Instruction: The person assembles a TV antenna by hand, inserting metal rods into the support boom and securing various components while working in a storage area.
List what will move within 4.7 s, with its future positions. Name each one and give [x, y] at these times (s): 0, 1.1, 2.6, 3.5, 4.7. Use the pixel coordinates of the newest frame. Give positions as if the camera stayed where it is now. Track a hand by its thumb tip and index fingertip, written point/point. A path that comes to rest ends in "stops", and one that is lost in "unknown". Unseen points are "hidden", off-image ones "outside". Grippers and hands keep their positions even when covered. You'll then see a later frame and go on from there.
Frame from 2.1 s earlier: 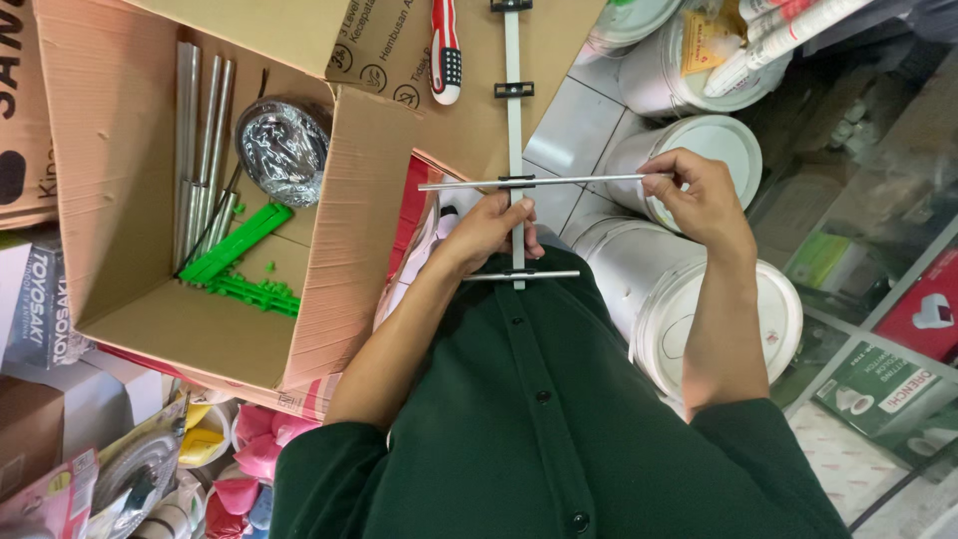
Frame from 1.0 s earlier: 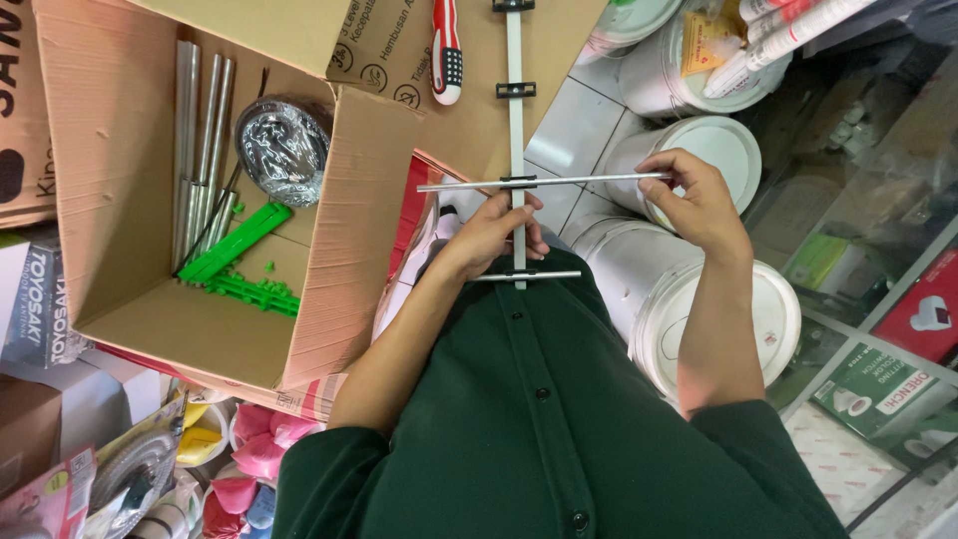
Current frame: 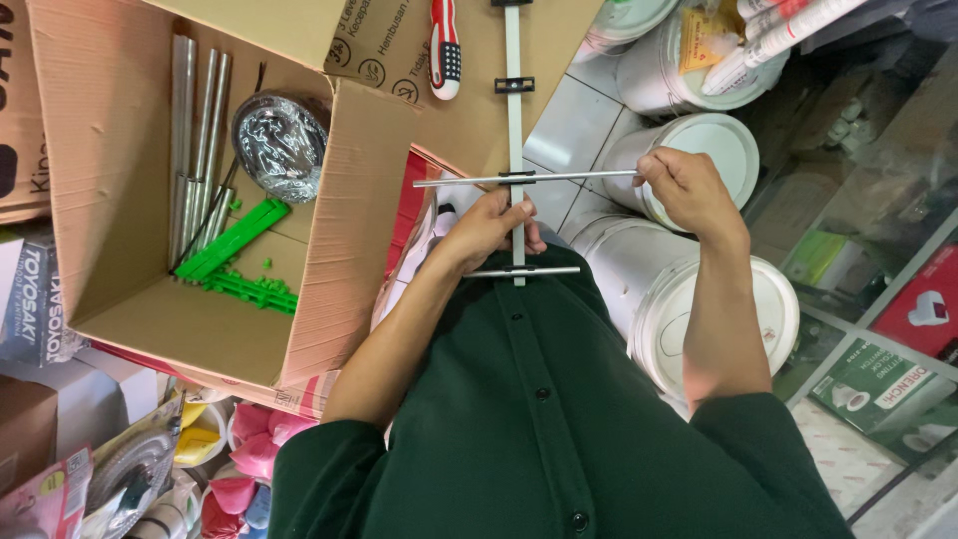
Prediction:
left hand: [529, 202]/[531, 214] [418, 217]/[430, 206] [506, 158]/[532, 165] [505, 158]/[530, 151] [502, 155]/[532, 181]
right hand: [642, 163]/[638, 180] [716, 171]/[696, 145] [534, 178]/[535, 166] [535, 175]/[536, 160] [549, 171]/[549, 162]

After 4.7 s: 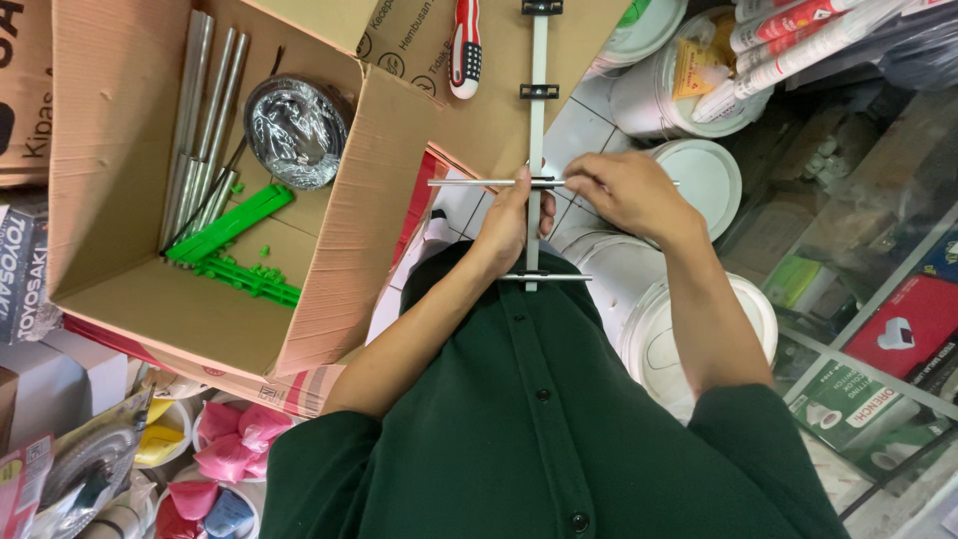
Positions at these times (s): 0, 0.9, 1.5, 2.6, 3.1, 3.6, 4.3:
antenna boom with black clips: [536, 139] [538, 140] [540, 139] [531, 168] [526, 169] [528, 157] [528, 154]
aluminium antenna rod: [552, 183] [555, 183] [551, 183] [548, 206] [541, 202] stops
left hand: [522, 166]/[549, 195] [453, 193]/[459, 196] [411, 178]/[439, 174] [456, 247]/[452, 228] [535, 241]/[513, 241] [537, 233]/[518, 237] [538, 233]/[516, 241]
right hand: [573, 185]/[572, 177] [655, 189]/[659, 178] [690, 177]/[661, 169] [687, 215]/[702, 184] [654, 206]/[650, 190] [653, 195]/[651, 195] [647, 198]/[640, 189]

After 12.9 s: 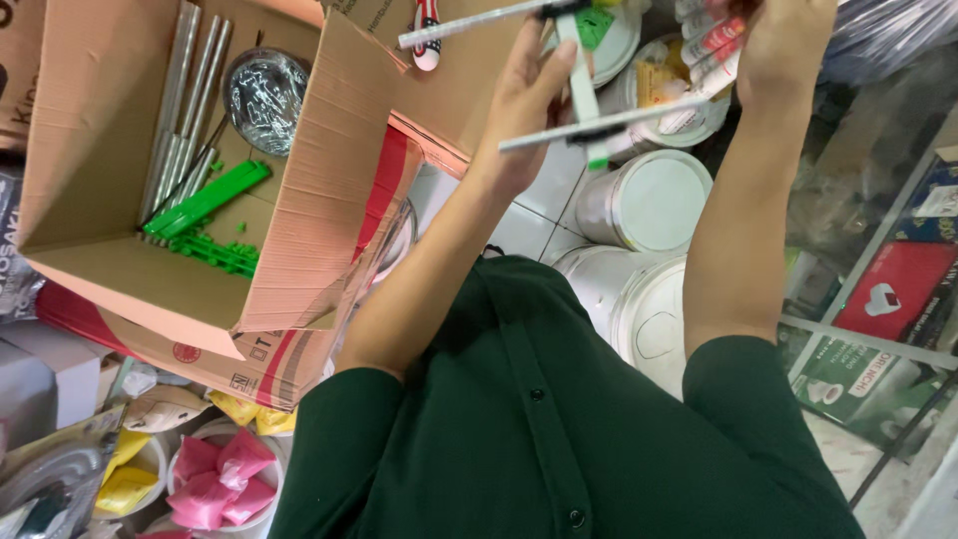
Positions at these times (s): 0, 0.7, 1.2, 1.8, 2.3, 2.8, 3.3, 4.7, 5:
antenna boom with black clips: [578, 72] [496, 94] [497, 103] [493, 69] stops
aluminium antenna rod: [531, 7] [504, 124] [510, 132] [511, 111] stops
aluminium antenna rod: hidden hidden hidden hidden hidden hidden hidden outside [74, 30]
left hand: [567, 51]/[560, 5] [477, 173]/[515, 170] [426, 186]/[453, 180] [402, 192]/[410, 178] [397, 213]/[404, 197] [403, 230]/[394, 203] [210, 210]/[184, 177] outside [151, 30]/[128, 5]

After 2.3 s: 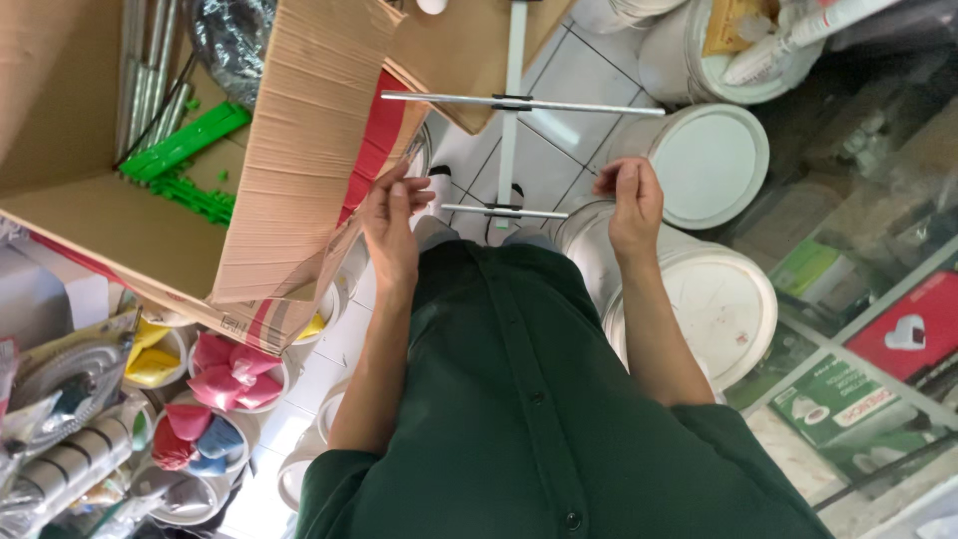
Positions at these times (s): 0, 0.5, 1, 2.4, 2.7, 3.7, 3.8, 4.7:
antenna boom with black clips: [513, 67] [513, 67] [513, 67] [513, 67] [513, 67] [513, 67] [513, 67] outside
flag-pattern screwdriver: [433, 4] [433, 4] [433, 4] [433, 4] [433, 4] outside outside outside
left hand: [396, 184]/[407, 165] [391, 222]/[381, 194] [171, 186]/[138, 149] outside [20, 10]/outside outside outside outside/[519, 1]
right hand: [630, 163]/[609, 171] [507, 189]/[500, 192] [249, 162]/[238, 150] [153, 109]/[128, 73] [274, 77]/[249, 5] outside outside outside

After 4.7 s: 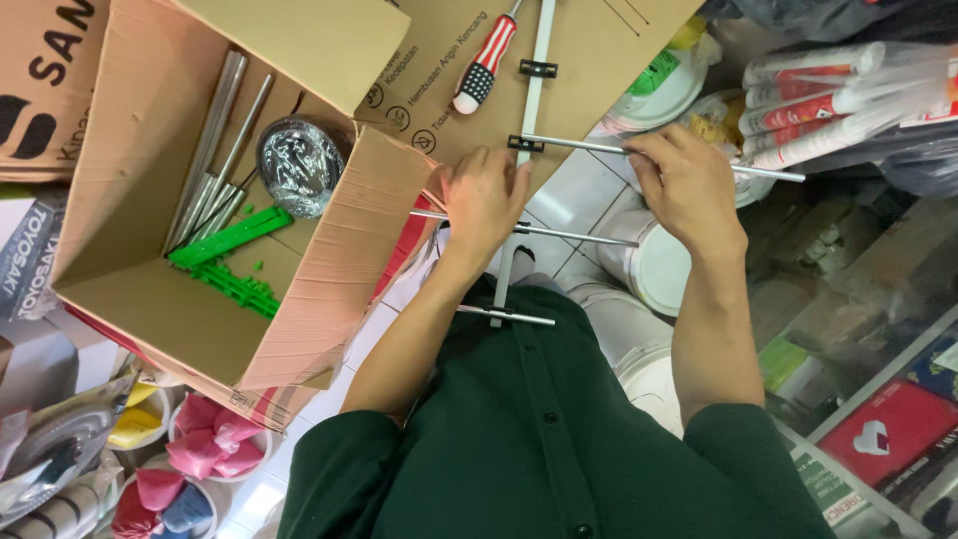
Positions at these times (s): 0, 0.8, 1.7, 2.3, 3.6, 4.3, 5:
aluminium antenna rod: [665, 156] [668, 157] [652, 158] [650, 158] [635, 155] [626, 158] [595, 153]
right hand: [633, 161]/[630, 147] [622, 160]/[620, 155] [616, 161]/[619, 153] [601, 164]/[607, 155] [578, 159]/[583, 143] [622, 164]/[622, 153] [586, 156]/[587, 154]

